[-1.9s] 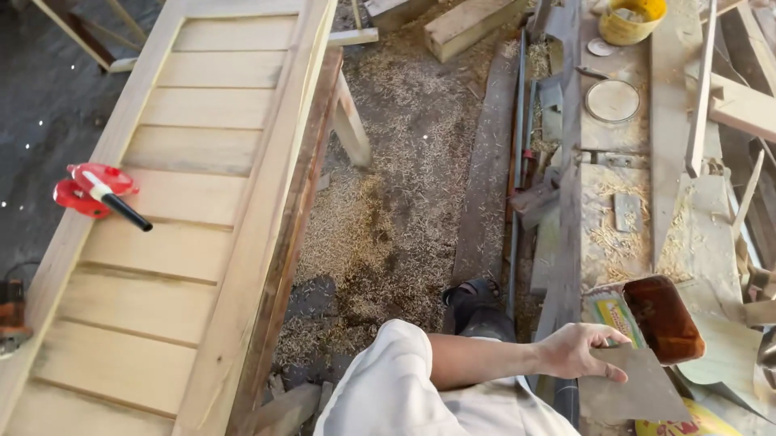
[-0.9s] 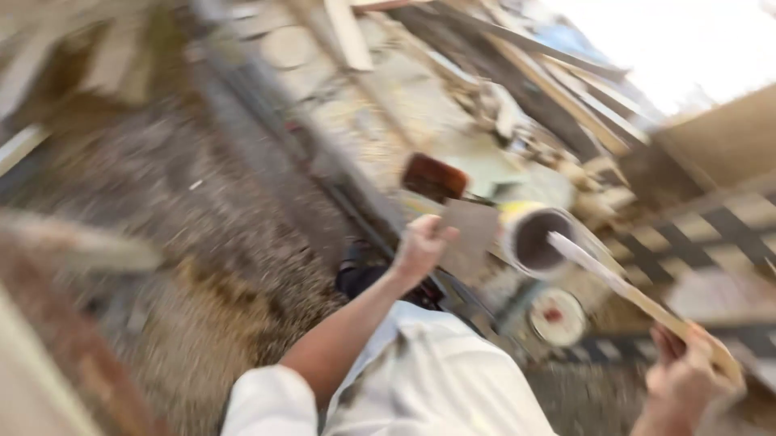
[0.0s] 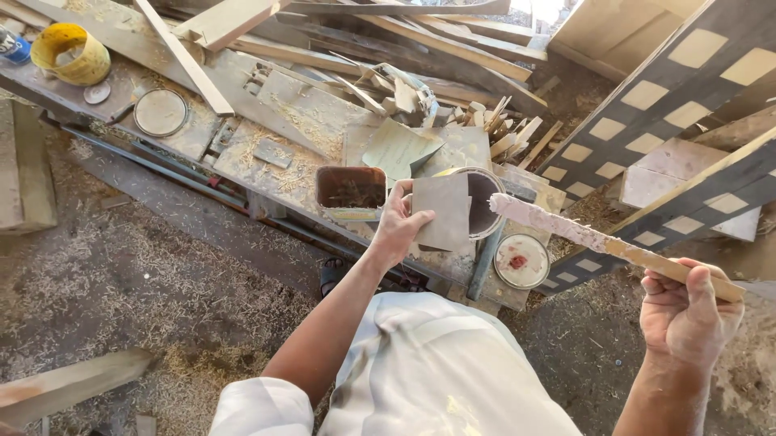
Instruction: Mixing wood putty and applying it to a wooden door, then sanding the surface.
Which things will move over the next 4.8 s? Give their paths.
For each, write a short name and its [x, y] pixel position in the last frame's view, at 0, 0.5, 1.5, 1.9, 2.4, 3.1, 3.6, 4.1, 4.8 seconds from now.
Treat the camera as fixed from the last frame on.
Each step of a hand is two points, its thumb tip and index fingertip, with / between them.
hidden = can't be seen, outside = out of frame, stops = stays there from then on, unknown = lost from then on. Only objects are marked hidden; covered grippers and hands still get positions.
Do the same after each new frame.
large grey metal mixing plate: [440, 211] [437, 212] [407, 230] [410, 260] [441, 274] [418, 263] [407, 239] [430, 224] [417, 236]
wooden putty stirring stick: [616, 247] [560, 258] [553, 230] [478, 202] [481, 222] [507, 228] [556, 233] [553, 273] [540, 248]
yellow putty can: [478, 202] [478, 202] [478, 202] [478, 202] [457, 209] [457, 205] [450, 201] stops
left hand: [431, 211]/[422, 185] [419, 196]/[417, 192] [389, 210]/[391, 212] [399, 239]/[396, 243] [439, 250]/[436, 241] [408, 242]/[399, 244] [394, 219]/[391, 227] [410, 196]/[408, 206] [400, 213]/[395, 223]
right hand: [702, 273]/[681, 276] [625, 296]/[618, 285] [583, 238]/[580, 234] [481, 201]/[480, 200] [490, 210]/[488, 213] [534, 220]/[525, 222] [618, 239]/[606, 240] [620, 303]/[612, 290] [608, 296]/[603, 285]

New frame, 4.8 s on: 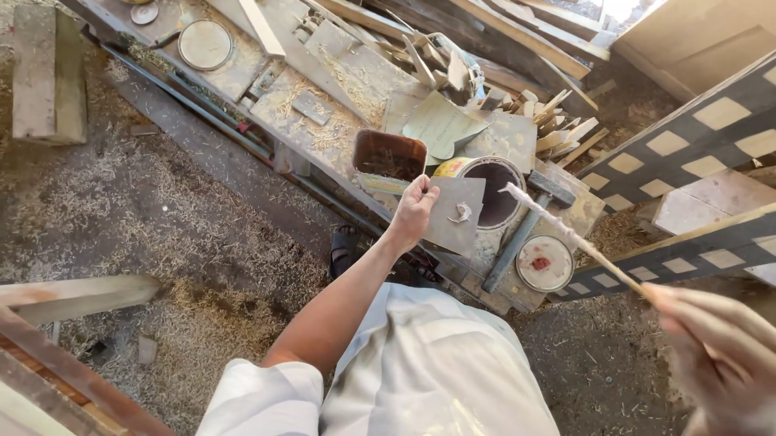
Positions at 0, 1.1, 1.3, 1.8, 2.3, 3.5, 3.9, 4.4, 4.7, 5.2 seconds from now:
large grey metal mixing plate: [451, 214] [492, 231] [460, 219] [430, 237] [429, 232] [482, 239] [435, 238] [439, 241] [443, 244] [461, 233]
small dark putty scraper: hidden [531, 267] [602, 295] [556, 273] [554, 273] [554, 272] [547, 271] [549, 271] [548, 271] [572, 265]
wooden putty stirring stick: [588, 248] [525, 210] [517, 205] stops
left hand: [438, 188]/[430, 197] [471, 198]/[486, 187] [444, 190]/[455, 182] [413, 216]/[425, 214] [413, 209]/[424, 208] [470, 218]/[481, 216] [422, 222]/[433, 217] [425, 224]/[435, 222] [429, 226]/[438, 223] [448, 219]/[458, 218]
right hand: [658, 310]/[655, 298] [546, 276]/[551, 262] [611, 302]/[625, 295] [555, 280]/[547, 269] [556, 278]/[547, 268] [564, 281]/[551, 268] [548, 285]/[543, 269] [555, 283]/[548, 272] [551, 282]/[544, 269] [579, 274]/[573, 262]

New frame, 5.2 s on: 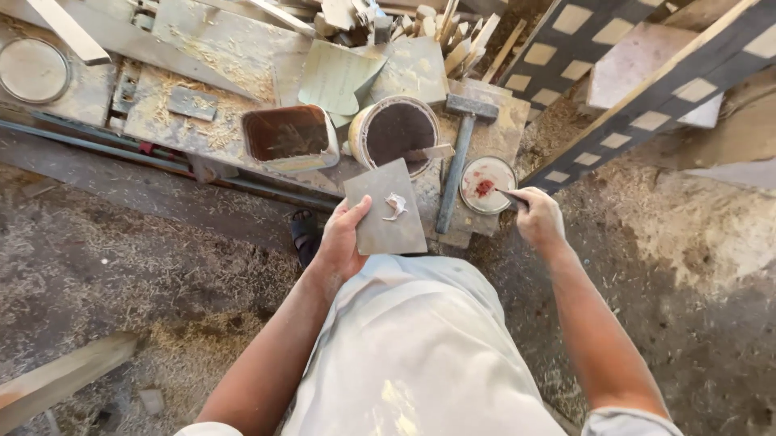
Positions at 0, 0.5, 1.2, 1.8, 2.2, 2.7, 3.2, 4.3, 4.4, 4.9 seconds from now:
large grey metal mixing plate: [386, 208] [438, 206] [333, 248] [0, 347] outside outside outside outside outside outside
small dark putty scraper: [510, 197] [513, 180] [350, 181] outside outside outside outside outside outside outside
left hand: [367, 200]/[379, 194] [416, 185]/[435, 177] [277, 224]/[297, 199] outside outside outside outside outside outside outside
right hand: [519, 204]/[510, 195] [511, 236]/[480, 213] [378, 252]/[317, 245] outside outside outside outside outside outside outside

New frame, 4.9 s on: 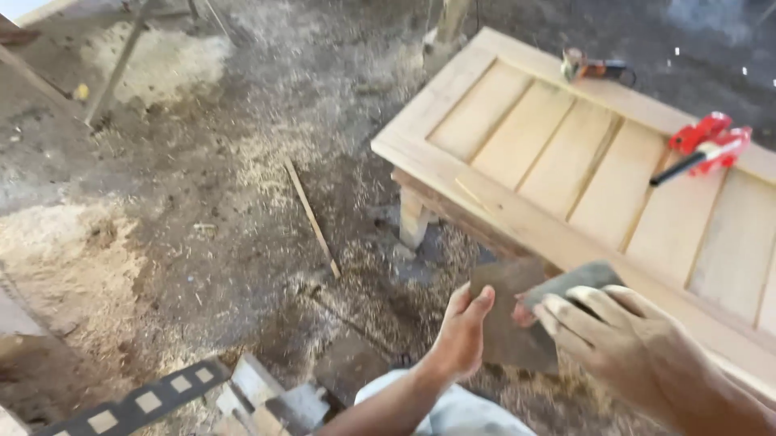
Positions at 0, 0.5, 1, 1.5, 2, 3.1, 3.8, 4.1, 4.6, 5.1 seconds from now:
large grey metal mixing plate: [512, 314] [515, 300] [518, 310] [510, 296] [517, 300] [508, 313] [508, 319] [541, 327] [534, 315] [504, 289]
small dark putty scraper: [570, 287] [571, 275] [579, 284] [579, 284] [578, 293] [615, 330] [624, 344] [607, 302] [579, 298] [560, 317]
left hand: [486, 286]/[503, 280] [489, 278]/[505, 271] [490, 284]/[507, 277] [489, 281]/[506, 275] [497, 286]/[515, 281] [488, 281]/[501, 282] [488, 286]/[506, 284] [523, 300]/[539, 291] [519, 291]/[536, 282] [482, 267]/[496, 260]
right hand: [583, 362]/[552, 320] [584, 353]/[554, 314] [587, 359]/[557, 320] [588, 357]/[554, 319] [597, 360]/[555, 313] [639, 379]/[606, 350] [628, 349]/[646, 332] [628, 356]/[591, 307] [568, 355]/[538, 320] [562, 370]/[533, 343]

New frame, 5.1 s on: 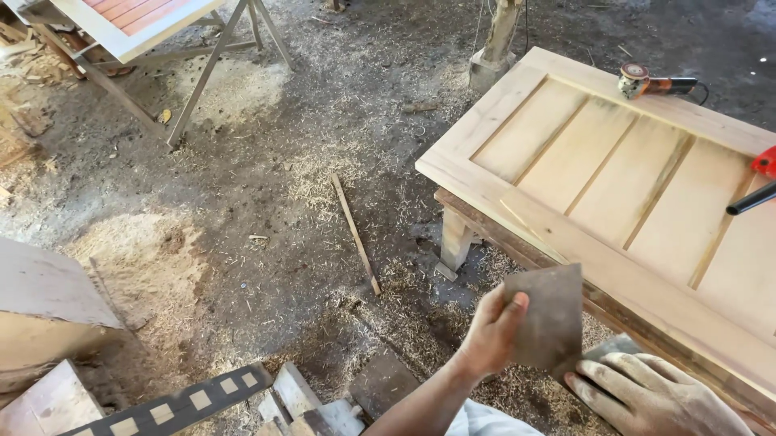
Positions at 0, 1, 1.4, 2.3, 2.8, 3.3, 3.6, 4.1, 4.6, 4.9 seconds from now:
large grey metal mixing plate: [544, 317] [543, 320] [524, 304] [542, 334] [517, 297] [573, 313] [522, 259] [548, 223] [595, 235] [591, 212]
small dark putty scraper: [609, 354] [608, 349] [633, 363] [614, 326] [620, 360] [644, 369] [653, 373] [647, 310] [662, 226] [636, 222]
left hand: [521, 292]/[537, 287] [524, 298]/[530, 286] [501, 285]/[513, 274] [533, 322]/[549, 310] [500, 285]/[508, 276] [548, 293]/[555, 282] [506, 251]/[520, 246] [543, 216]/[541, 214] [591, 227]/[586, 224] [589, 203]/[592, 207]
right hand: [610, 413]/[577, 379] [595, 382]/[583, 358] [628, 383]/[616, 344] [608, 376]/[573, 339] [632, 393]/[595, 362] [597, 374]/[596, 361] [658, 382]/[663, 355] [654, 314]/[649, 297] [677, 248]/[655, 234] [647, 247]/[617, 233]

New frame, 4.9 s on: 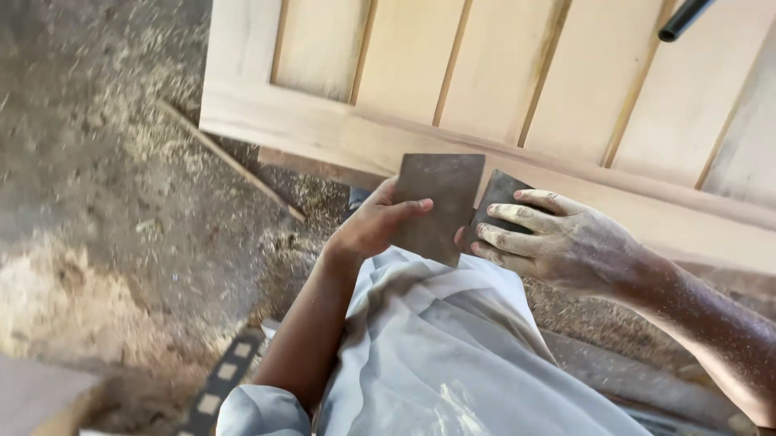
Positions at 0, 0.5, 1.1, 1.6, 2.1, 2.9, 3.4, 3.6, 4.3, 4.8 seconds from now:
large grey metal mixing plate: [436, 206] [284, 121] [263, 85] [266, 75] [373, 102] [704, 319] outside outside outside outside
small dark putty scraper: [500, 208] [421, 169] [425, 164] [425, 189] [477, 270] [579, 421] outside outside outside hidden
left hand: [427, 203]/[440, 184] [271, 115]/[288, 106] [246, 83]/[266, 75] [251, 73]/[269, 60] [363, 98]/[379, 92] [715, 315]/[709, 304] outside outside outside outside
right hand: [517, 254]/[474, 245] [435, 175]/[426, 166] [431, 166]/[426, 158] [435, 206]/[425, 185] [478, 294]/[480, 263] [571, 432]/[584, 412] outside outside outside outside

